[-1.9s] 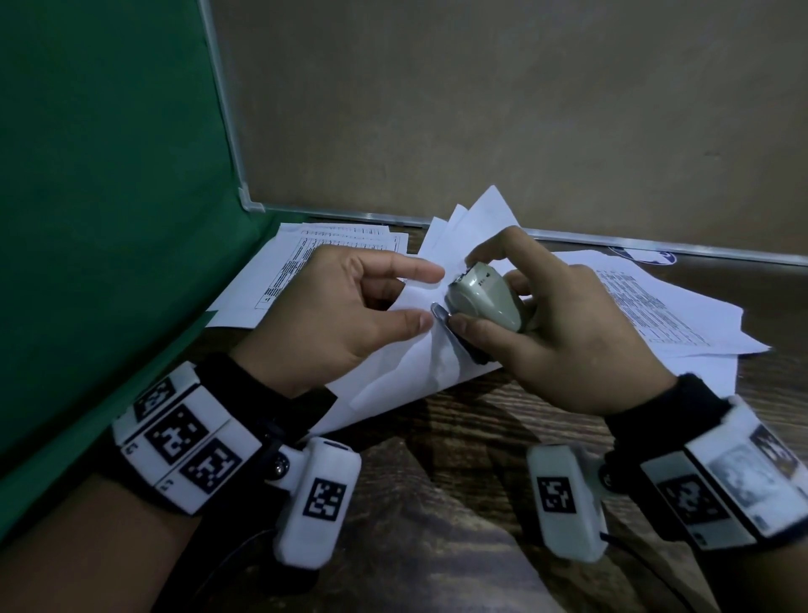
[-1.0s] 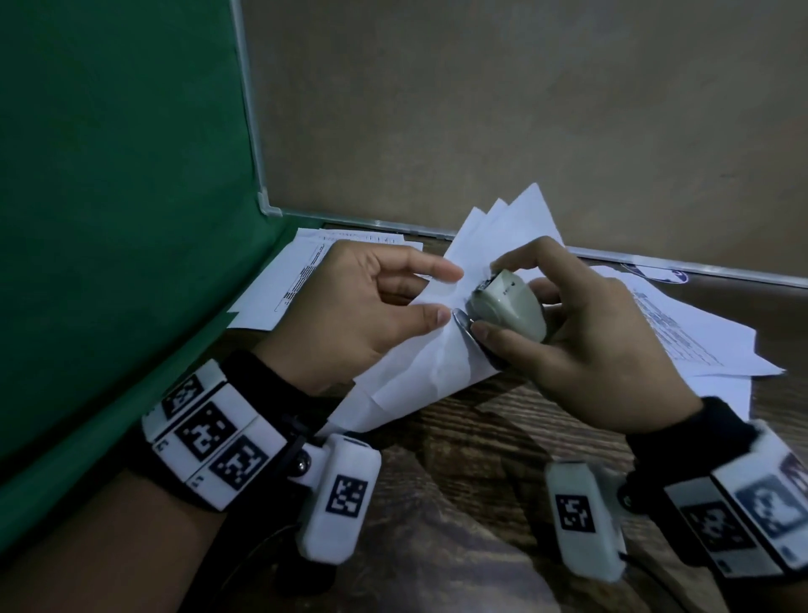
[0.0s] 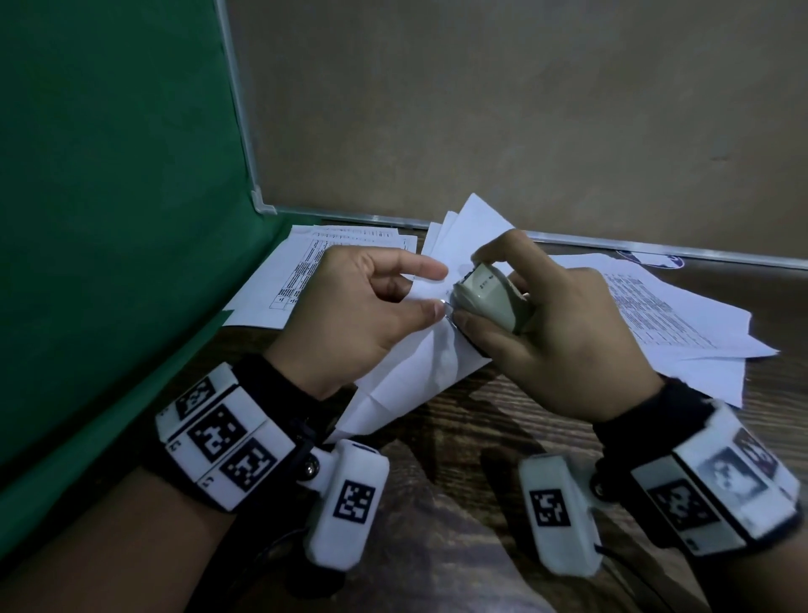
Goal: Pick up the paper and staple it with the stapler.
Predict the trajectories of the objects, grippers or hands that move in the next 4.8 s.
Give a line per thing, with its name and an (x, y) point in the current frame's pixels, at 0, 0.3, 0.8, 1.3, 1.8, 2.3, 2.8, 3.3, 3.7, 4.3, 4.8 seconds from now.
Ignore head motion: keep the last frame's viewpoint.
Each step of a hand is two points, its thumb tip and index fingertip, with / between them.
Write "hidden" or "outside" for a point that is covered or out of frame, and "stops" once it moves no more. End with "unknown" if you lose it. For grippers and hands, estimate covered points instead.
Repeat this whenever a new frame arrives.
pale green stapler: (489, 300) (488, 303) (489, 298) (495, 299) (507, 279) (633, 237) (697, 217) (503, 313) (496, 306) (498, 305) (503, 300)
set of printed sheets: (432, 331) (431, 339) (432, 345) (437, 342) (422, 327) (450, 198) (413, 328) (468, 368) (465, 371) (461, 380) (458, 375)
left hand: (446, 306)/(447, 272) (448, 310)/(450, 280) (449, 312)/(451, 286) (438, 303)/(449, 291) (388, 275)/(416, 267) (441, 31)/(413, 37) (341, 203)/(344, 202) (428, 303)/(437, 289) (434, 307)/(451, 294) (447, 326)/(461, 313) (439, 318)/(451, 297)
right hand: (462, 310)/(481, 274) (460, 317)/(480, 282) (464, 312)/(486, 274) (467, 303)/(486, 268) (473, 284)/(504, 246) (596, 221)/(644, 202) (657, 189)/(731, 172) (478, 327)/(490, 310) (463, 315)/(483, 301) (458, 309)/(482, 308) (451, 298)/(481, 298)

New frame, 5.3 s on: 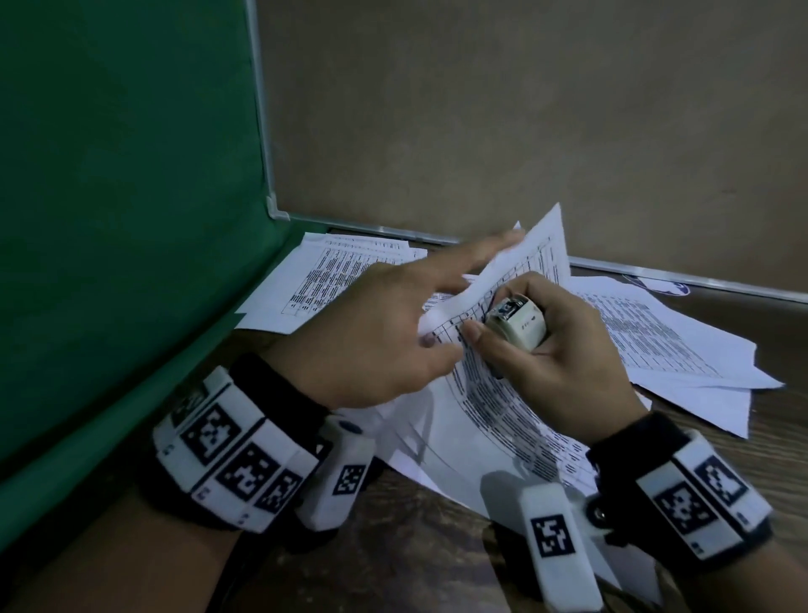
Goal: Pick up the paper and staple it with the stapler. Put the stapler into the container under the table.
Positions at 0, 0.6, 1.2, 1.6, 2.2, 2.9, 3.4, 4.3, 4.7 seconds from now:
pale green stapler: hidden (540, 331) hidden hidden hidden hidden hidden (585, 386) (703, 391)
set of printed sheets: (480, 398) (490, 385) (461, 364) (441, 355) hidden hidden hidden (431, 378) (440, 314)
left hand: (462, 347)/(518, 240) (456, 332)/(482, 277) (403, 325)/(435, 282) (373, 310)/(388, 298) unknown
right hand: (464, 321)/(492, 318) (466, 321)/(504, 320) (484, 309)/(515, 314) (518, 318)/(536, 331) unknown

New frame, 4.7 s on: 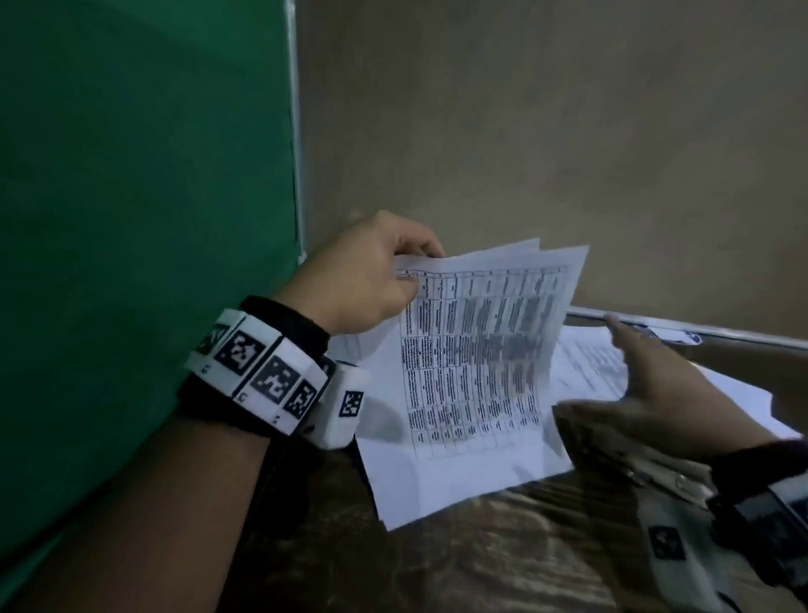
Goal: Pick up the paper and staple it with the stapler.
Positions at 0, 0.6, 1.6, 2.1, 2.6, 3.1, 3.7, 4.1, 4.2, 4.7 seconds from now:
pale green stapler: (650, 468) (650, 468) (650, 468) (650, 468) (635, 438) (621, 274) (609, 273) (623, 273) (623, 274) (632, 270)
set of printed sheets: (467, 373) (495, 314) (505, 316) (502, 328) (461, 395) (486, 430) (506, 440) stops
left hand: (419, 284)/(445, 274) (409, 310)/(410, 283) (420, 309)/(424, 277) (414, 335)/(427, 316) (392, 368)/(417, 352) (425, 390)/(466, 349) (444, 406)/(495, 358) (444, 407)/(494, 357) (451, 409)/(496, 355) (447, 413)/(502, 358)
right hand: (557, 410)/(594, 320) (546, 347)/(542, 332) (554, 353)/(561, 321) (551, 359)/(552, 339) (629, 465)/(652, 468) (578, 269)/(599, 245) (567, 249)/(573, 242) (584, 248)/(588, 246) (586, 250)/(592, 247) (592, 246)/(595, 245)

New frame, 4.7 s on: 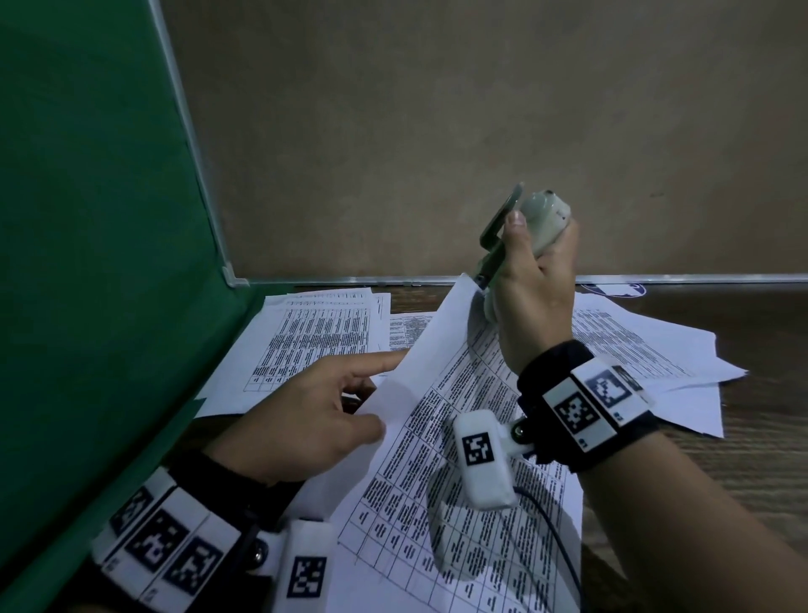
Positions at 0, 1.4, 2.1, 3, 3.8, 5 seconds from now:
pale green stapler: (528, 238) (518, 280) (552, 366) (697, 352) (702, 331) (490, 341)
set of printed sheets: (442, 455) (401, 412) (326, 352) (287, 343) stops
set of printed sheets: (631, 341) (631, 341) (631, 341) (620, 352) (641, 360) (345, 350)
left hand: (383, 424)/(432, 354) (329, 383)/(330, 361) (337, 374)/(317, 347) (592, 400)/(571, 346) (587, 343)/(570, 349) (388, 327)/(382, 349)
right hand: (514, 211)/(520, 209) (534, 234)/(523, 245) (545, 322)/(542, 348) (729, 319)/(697, 327) (743, 291)/(690, 297) (474, 318)/(467, 290)

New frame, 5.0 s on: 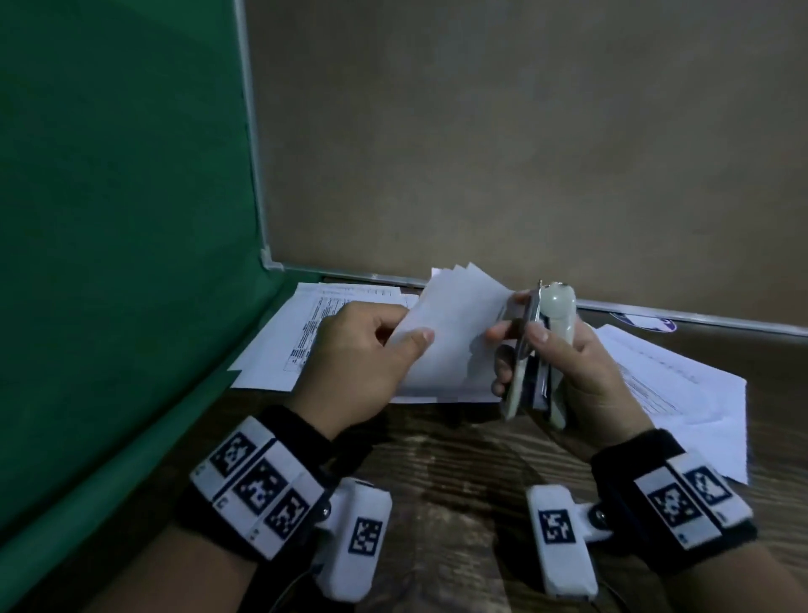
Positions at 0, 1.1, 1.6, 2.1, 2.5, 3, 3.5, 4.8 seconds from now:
pale green stapler: (543, 351) (561, 345) (527, 335) (487, 361) (482, 365) (484, 363) (495, 371) (483, 362)
set of printed sheets: (454, 335) (462, 394) (441, 374) (443, 388) (434, 405) (435, 411) (418, 413) (433, 401)
left hand: (430, 326)/(421, 347) (432, 377)/(439, 334) (424, 355)/(436, 358) (427, 375)/(438, 377) (441, 372)/(436, 380) (450, 375)/(426, 391) (446, 376)/(441, 381) (433, 377)/(439, 342)
right hand: (521, 328)/(511, 302) (526, 328)/(541, 336) (490, 339)/(509, 329) (458, 370)/(473, 368) (452, 372)/(470, 375) (454, 370)/(469, 369) (456, 367)/(470, 377) (455, 370)/(469, 363)

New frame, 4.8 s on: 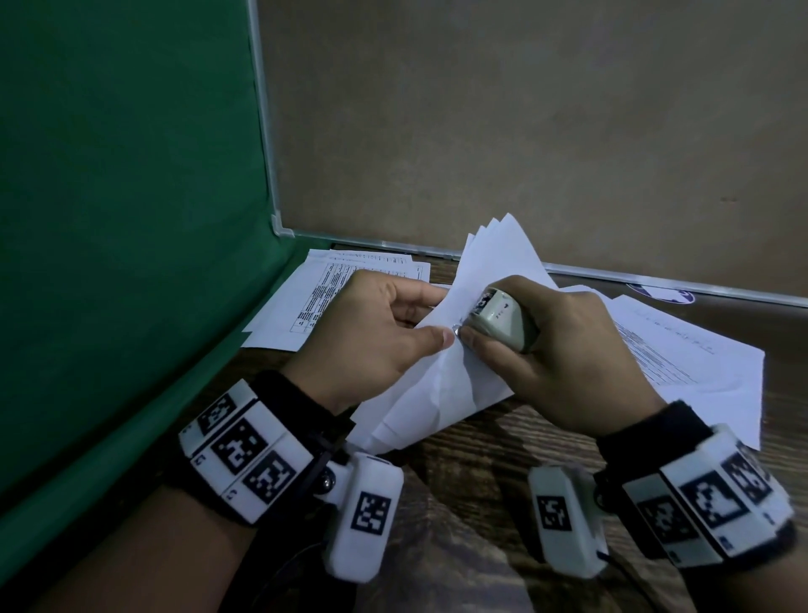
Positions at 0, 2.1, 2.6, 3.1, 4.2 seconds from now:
set of printed sheets: (448, 354) hidden (452, 409) (464, 409) (472, 414)

